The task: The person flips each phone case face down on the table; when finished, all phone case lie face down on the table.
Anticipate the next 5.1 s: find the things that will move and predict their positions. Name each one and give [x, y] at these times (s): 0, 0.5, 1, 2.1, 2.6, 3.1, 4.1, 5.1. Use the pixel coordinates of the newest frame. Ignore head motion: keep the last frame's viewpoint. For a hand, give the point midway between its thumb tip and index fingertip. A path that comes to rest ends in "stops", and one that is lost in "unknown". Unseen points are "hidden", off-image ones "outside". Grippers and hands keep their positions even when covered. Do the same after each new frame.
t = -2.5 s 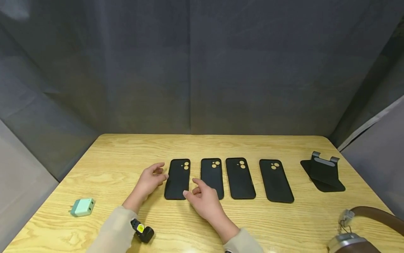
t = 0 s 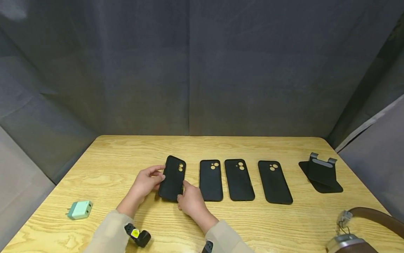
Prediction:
black phone case: [172, 179] [174, 176] [179, 176] [181, 175] [179, 176] [179, 170] [175, 177] [176, 177]
left hand: [172, 170] [177, 166] [186, 165] [190, 165] [182, 164] [180, 168] [173, 174] [173, 176]
right hand: [188, 185] [186, 185] [186, 186] [186, 180] [188, 177] [190, 173] [189, 186] [190, 186]

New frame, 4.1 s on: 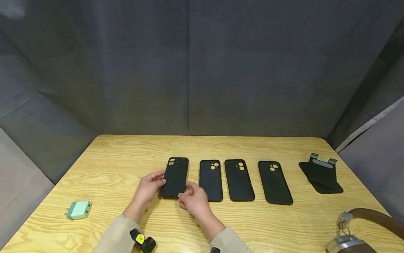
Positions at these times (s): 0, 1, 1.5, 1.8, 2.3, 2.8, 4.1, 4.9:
black phone case: [211, 181] [211, 181] [211, 181] [211, 181] [211, 181] [211, 181] [208, 178] [202, 174]
left hand: [172, 174] [173, 176] [170, 172] [182, 170] [199, 177] [205, 181] [205, 179] [202, 174]
right hand: [188, 186] [189, 186] [192, 186] [204, 182] [223, 185] [225, 188] [222, 188] [214, 186]

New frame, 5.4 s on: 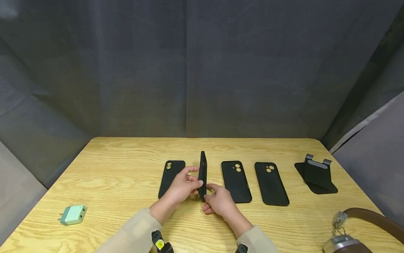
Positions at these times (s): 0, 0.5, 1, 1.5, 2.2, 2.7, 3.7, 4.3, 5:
left hand: [207, 174] [211, 173] [210, 172] [211, 172] [207, 174] [207, 175] [202, 179] [204, 187] [203, 191]
right hand: [211, 188] [212, 189] [210, 186] [208, 184] [212, 180] [214, 178] [222, 187] [219, 190] [217, 192]

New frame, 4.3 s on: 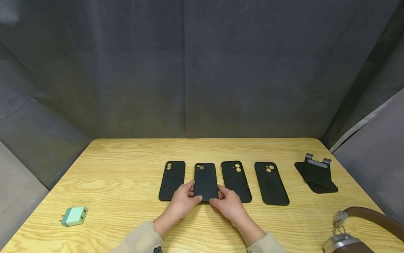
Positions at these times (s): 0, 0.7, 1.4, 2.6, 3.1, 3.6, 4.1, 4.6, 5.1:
left hand: [204, 187] [203, 191] [202, 187] [224, 180] [229, 176] [231, 176] [231, 177] [231, 175] [232, 166]
right hand: [220, 190] [217, 192] [218, 189] [249, 180] [253, 185] [254, 188] [254, 189] [254, 189] [251, 186]

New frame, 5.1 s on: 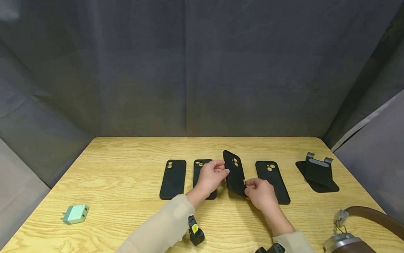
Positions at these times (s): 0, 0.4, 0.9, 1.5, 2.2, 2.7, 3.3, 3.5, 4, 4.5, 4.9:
black phone case: [235, 174] [234, 170] [229, 174] [230, 175] [231, 175] [231, 176] [232, 174] [234, 170] [236, 164] stops
left hand: [233, 165] [234, 160] [234, 162] [235, 162] [237, 163] [238, 163] [237, 163] [236, 163] [235, 171] stops
right hand: [252, 185] [246, 185] [240, 188] [240, 190] [243, 181] [236, 181] [237, 179] [239, 176] [244, 172] [250, 172] [255, 172]

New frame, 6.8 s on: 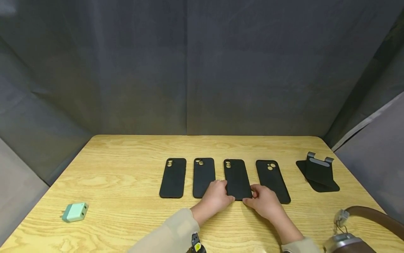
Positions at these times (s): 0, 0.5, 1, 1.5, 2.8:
left hand: [235, 187] [234, 186] [233, 185] [232, 182] [261, 173]
right hand: [252, 191] [252, 190] [251, 189] [253, 186] [284, 183]

